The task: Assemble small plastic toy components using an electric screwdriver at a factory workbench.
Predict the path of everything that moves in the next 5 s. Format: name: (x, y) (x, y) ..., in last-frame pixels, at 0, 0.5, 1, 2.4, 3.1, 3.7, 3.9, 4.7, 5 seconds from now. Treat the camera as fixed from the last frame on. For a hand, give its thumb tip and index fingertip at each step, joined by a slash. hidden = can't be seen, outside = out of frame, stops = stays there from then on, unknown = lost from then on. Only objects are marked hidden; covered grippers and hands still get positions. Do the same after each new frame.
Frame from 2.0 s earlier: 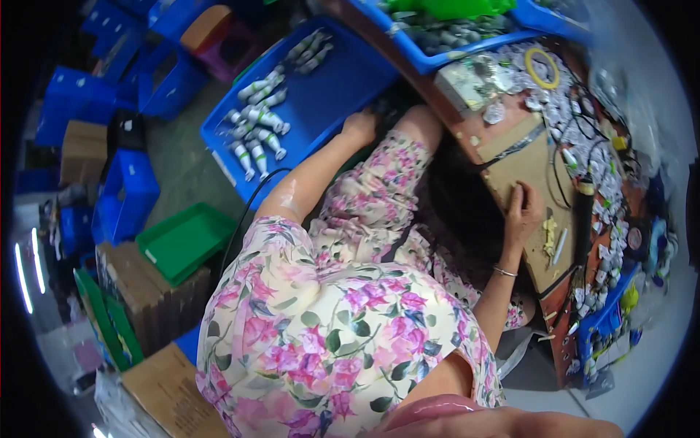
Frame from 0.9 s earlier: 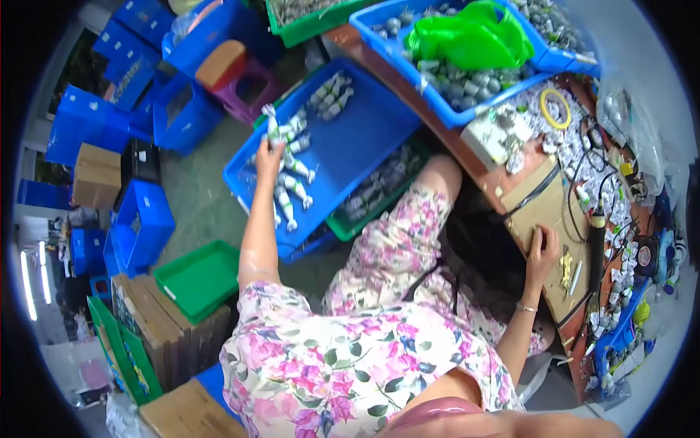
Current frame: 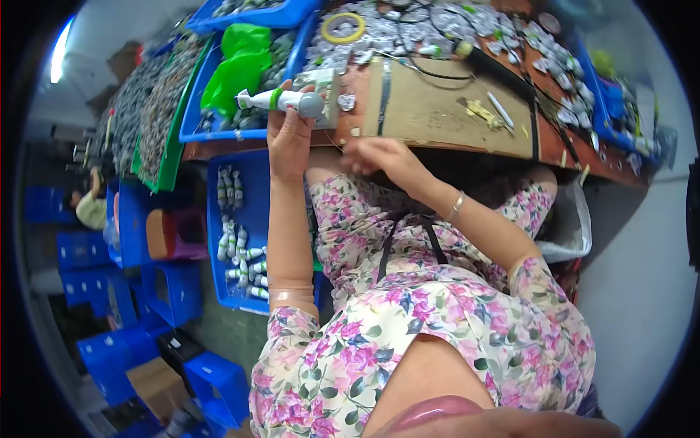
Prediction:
white, green and grey toy figure: (281, 102) (324, 116) (315, 119) (294, 76) (293, 81) (431, 106) (423, 105) (432, 108) (440, 110)
small pen-like hand screwdriver: (500, 108) (500, 108) (500, 108) (500, 108) (500, 108) (496, 103) (495, 101) (405, 58) (405, 58)
left hand: (289, 110)/(288, 84) (340, 128)/(333, 94) (326, 127)/(322, 98) (301, 79)/(293, 64) (304, 84)/(295, 66) (417, 118)/(420, 101) (409, 110)/(410, 100) (423, 125)/(419, 106) (428, 124)/(426, 104)
right hand: (363, 144)/(352, 153) (375, 106)/(371, 106) (358, 95)/(354, 100) (338, 90)/(344, 94) (395, 85)/(402, 82) (497, 115)/(507, 107) (492, 115)/(501, 104) (430, 53)/(440, 39) (492, 77)/(496, 57)

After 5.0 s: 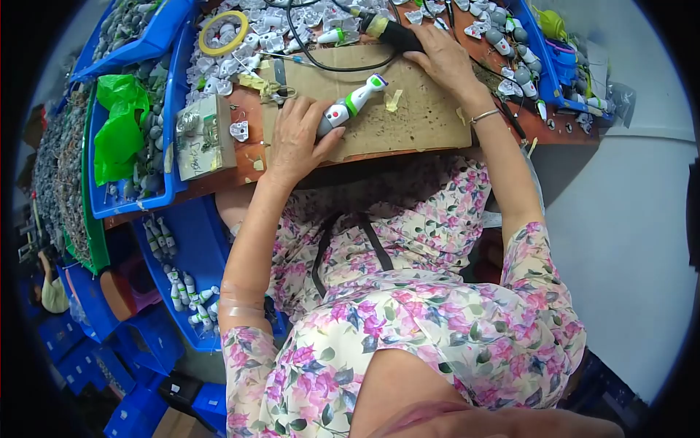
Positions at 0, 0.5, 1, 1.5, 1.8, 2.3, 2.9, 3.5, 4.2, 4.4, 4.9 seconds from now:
white, green and grey toy figure: (349, 106) (343, 116) (337, 127) (340, 123) (344, 119) (339, 119) (339, 123) (350, 109) (350, 109) (346, 104) (322, 92)
black electric screwdriver: (405, 38) (380, 40) (352, 45) (342, 46) (358, 35) (368, 49) (355, 45) (435, 3) (415, 41) (422, 53) (431, 60)
left hand: (338, 128)/(330, 105) (336, 132)/(330, 108) (339, 133)/(326, 112) (338, 132)/(325, 115) (342, 133)/(325, 103) (337, 131)/(324, 112) (338, 133)/(324, 114) (320, 88)/(313, 88) (323, 97)/(317, 85) (333, 131)/(323, 106) (320, 126)/(304, 101)
right hand: (409, 51)/(412, 25) (358, 38)/outside (314, 90)/(323, 39) (286, 97)/(308, 40) (327, 33)/outside (331, 63)/(349, 13) (294, 105)/(334, 16) outside (403, 43)/(417, 16) (393, 60)/(401, 35) (321, 109)/(318, 90)

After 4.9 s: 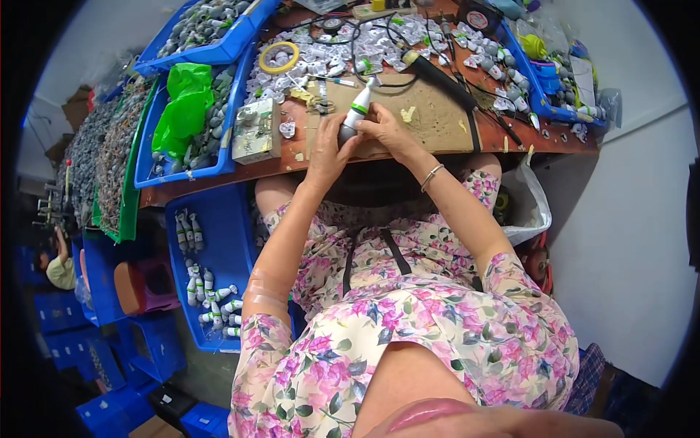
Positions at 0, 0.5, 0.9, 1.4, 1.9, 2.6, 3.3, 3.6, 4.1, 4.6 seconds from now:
white, green and grey toy figure: (358, 111) (371, 117) (373, 112) (365, 111) (370, 111) (360, 112) (368, 109) (365, 109) (375, 119) (366, 130)
black electric screwdriver: (441, 80) (441, 80) (441, 80) (441, 80) (441, 80) (441, 80) (441, 80) (436, 86) (438, 71) (393, 69)
left hand: (354, 137)/(344, 116) (374, 147)/(360, 122) (373, 140)/(356, 115) (365, 141)/(354, 116) (369, 140)/(359, 124) (362, 144)/(349, 121) (369, 139)/(354, 117) (364, 134)/(352, 115) (359, 139)/(358, 124) (359, 141)/(354, 127)
right hand: (356, 125)/(354, 112) (374, 121)/(371, 101) (374, 115)/(371, 102) (369, 116)/(365, 103) (371, 121)/(369, 103) (241, 145)/(252, 135) (413, 84)/(418, 73) (445, 99)/(449, 78) (421, 47)/(426, 35) (373, 58)/(398, 38)

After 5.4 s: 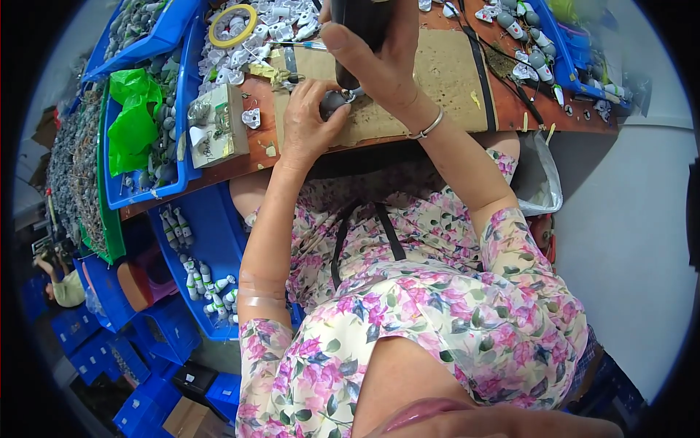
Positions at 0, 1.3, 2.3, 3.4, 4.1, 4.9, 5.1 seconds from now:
white, green and grey toy figure: (341, 99) (366, 85) (344, 98) (373, 93) (386, 106) (382, 94) (383, 93)
black electric screwdriver: (357, 27) (432, 14) (451, 46) stops
left hand: (344, 106)/(337, 89) (346, 107)/(337, 90) (347, 108)/(337, 90) (320, 99)/(325, 89) (303, 98)/(323, 111) (311, 97)/(326, 109) (309, 93)/(322, 107)
right hand: (313, 36)/outside (415, 12)/(429, 2) (342, 73)/(346, 65) (365, 85)/(366, 84) (368, 92)/(363, 99) (355, 107)/(355, 99) (354, 107)/(354, 100)

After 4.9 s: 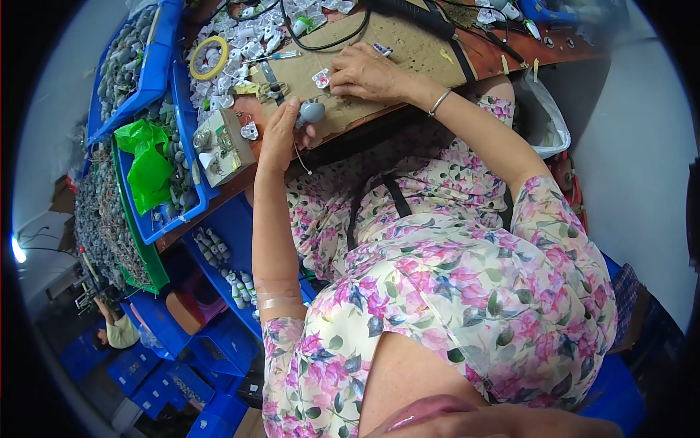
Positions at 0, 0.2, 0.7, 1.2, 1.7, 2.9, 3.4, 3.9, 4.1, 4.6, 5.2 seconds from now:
white, green and grey toy figure: (355, 77) (357, 75) (353, 74) (351, 71) (352, 65) (356, 56) stops
left hand: (293, 98)/(312, 105) (291, 96)/(307, 104) (294, 93)/(301, 101) (298, 96)/(295, 91) (306, 105)/(298, 84) (250, 146)/(235, 136) (250, 144)/(218, 141) (250, 147)/(224, 141) (255, 149)/(231, 142) (258, 146)/(237, 139) (264, 139)/(237, 132)
right hand: (336, 95)/(334, 88) (336, 96)/(335, 89) (341, 94)/(333, 79) (356, 80)/(342, 61) (358, 67)/(340, 57) (245, 118)/(246, 113) (247, 113)/(247, 112) (243, 119)/(249, 118) (243, 119)/(251, 121) (246, 118)/(253, 123) (276, 39)/(278, 32)

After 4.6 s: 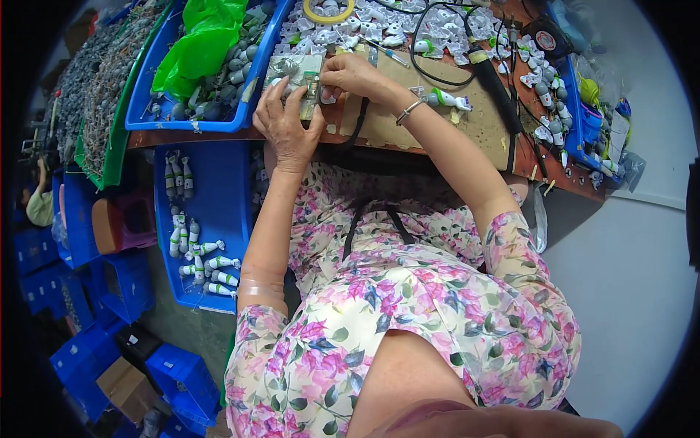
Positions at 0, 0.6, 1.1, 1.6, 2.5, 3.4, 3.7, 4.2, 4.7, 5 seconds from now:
white, green and grey toy figure: (447, 99) (447, 99) (440, 101) (435, 109) (444, 109) (430, 111) (446, 111) (495, 138) (485, 183) (457, 203)
left hand: (317, 108)/(307, 88) (330, 107)/(317, 82) (400, 101)/(403, 95) (398, 113)/(397, 105) (398, 113)/(393, 92) (391, 116)/(396, 93) (389, 111)/(395, 89) (394, 106)/(407, 83) (397, 145)/(405, 119) (429, 187)/(435, 162)
right hand: (323, 77)/(322, 86) (407, 40)/(407, 35) (446, 100)/(449, 89) (403, 82)/(400, 77) (339, 76)/(340, 74) (388, 69)/(392, 63) (406, 105)/(410, 98) (509, 108)/(499, 109) (488, 165)/(480, 170) (456, 169)/(448, 180)

